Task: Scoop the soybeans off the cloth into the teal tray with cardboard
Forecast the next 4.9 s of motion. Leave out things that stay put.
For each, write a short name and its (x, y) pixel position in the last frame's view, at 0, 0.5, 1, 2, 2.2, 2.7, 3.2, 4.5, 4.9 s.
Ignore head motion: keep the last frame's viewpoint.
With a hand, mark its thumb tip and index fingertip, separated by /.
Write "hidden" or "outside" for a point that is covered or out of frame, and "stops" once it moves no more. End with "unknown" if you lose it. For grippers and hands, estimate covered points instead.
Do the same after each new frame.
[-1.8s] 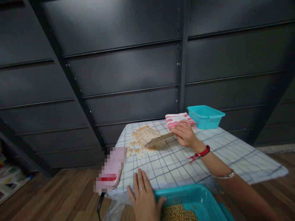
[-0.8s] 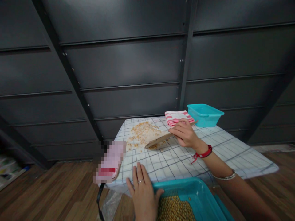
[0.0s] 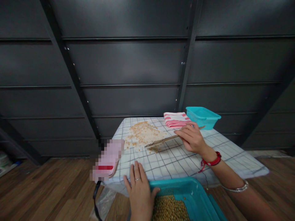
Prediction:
brown cardboard piece: (170, 138) (173, 141) (176, 145) (174, 145) (172, 143) (175, 149) (175, 151) (186, 154) (187, 156)
right hand: (182, 136)/(171, 134) (185, 138)/(175, 136) (187, 141)/(176, 137) (187, 144)/(175, 141) (186, 143)/(174, 141) (190, 147)/(179, 146) (191, 150)/(178, 148) (203, 150)/(189, 148) (205, 153)/(193, 151)

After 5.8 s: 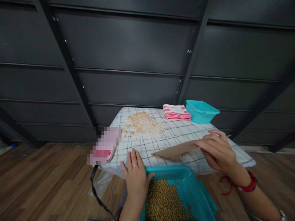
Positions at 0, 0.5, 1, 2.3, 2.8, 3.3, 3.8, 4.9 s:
brown cardboard piece: (185, 148) (185, 147) (184, 147) (201, 145) (198, 149) (190, 151) (189, 156) (192, 165)
right hand: (204, 147)/(193, 146) (204, 145)/(193, 144) (203, 146)/(192, 145) (212, 144)/(203, 139) (211, 149)/(200, 144) (201, 151)/(191, 146) (202, 153)/(189, 149) (204, 158)/(193, 154)

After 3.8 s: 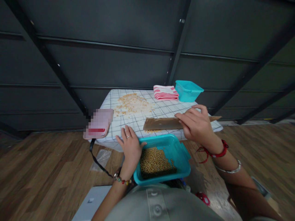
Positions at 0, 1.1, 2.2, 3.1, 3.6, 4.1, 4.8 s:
brown cardboard piece: (173, 123) (175, 128) (150, 90) (166, 97) (171, 101) (172, 103) (176, 105)
right hand: (183, 120)/(174, 118) (184, 122)/(176, 120) (156, 91)/(150, 87) (174, 94)/(167, 91) (181, 100)/(172, 97) (182, 100)/(172, 98) (187, 102)/(178, 100)

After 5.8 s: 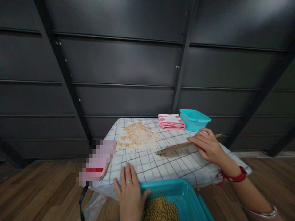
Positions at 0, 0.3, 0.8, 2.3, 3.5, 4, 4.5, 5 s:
brown cardboard piece: (184, 145) (186, 149) (189, 155) (197, 185) (167, 136) (165, 137) (165, 136) (162, 136)
right hand: (198, 142)/(186, 141) (199, 145)/(188, 143) (204, 153)/(191, 151) (222, 185)/(204, 181) (177, 136)/(170, 132) (174, 136)/(167, 133) (175, 135)/(169, 132) (175, 136)/(165, 134)

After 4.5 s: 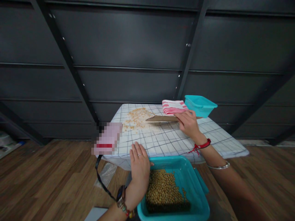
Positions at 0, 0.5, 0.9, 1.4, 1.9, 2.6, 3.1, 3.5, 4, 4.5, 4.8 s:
brown cardboard piece: (169, 119) (166, 118) (180, 142) (170, 128) (165, 130) (166, 119) (165, 123) (165, 118) (156, 108) (155, 114) (155, 114)
right hand: (179, 118)/(173, 116) (179, 119)/(169, 117) (199, 144)/(185, 143) (185, 131)/(170, 127) (175, 133)/(166, 131) (177, 118)/(168, 116) (175, 124)/(167, 123) (176, 116)/(167, 115) (164, 109)/(157, 106) (163, 113)/(155, 110) (161, 114)/(154, 112)

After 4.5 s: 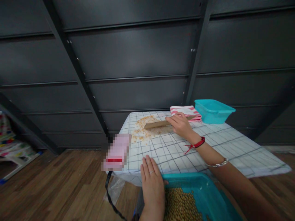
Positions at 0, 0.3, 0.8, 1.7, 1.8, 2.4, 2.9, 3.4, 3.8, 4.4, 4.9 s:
brown cardboard piece: (165, 123) (165, 123) (167, 119) (155, 120) (156, 119) (154, 123) (147, 124) (155, 124) (148, 121) (148, 121) (149, 123)
right hand: (173, 122)/(165, 119) (172, 123)/(163, 121) (176, 118)/(167, 116) (165, 115)/(158, 116) (167, 113)/(160, 114) (165, 116)/(157, 118) (159, 117)/(150, 118) (167, 117)/(157, 119) (159, 115)/(151, 117) (161, 114)/(152, 116) (161, 116)/(152, 118)

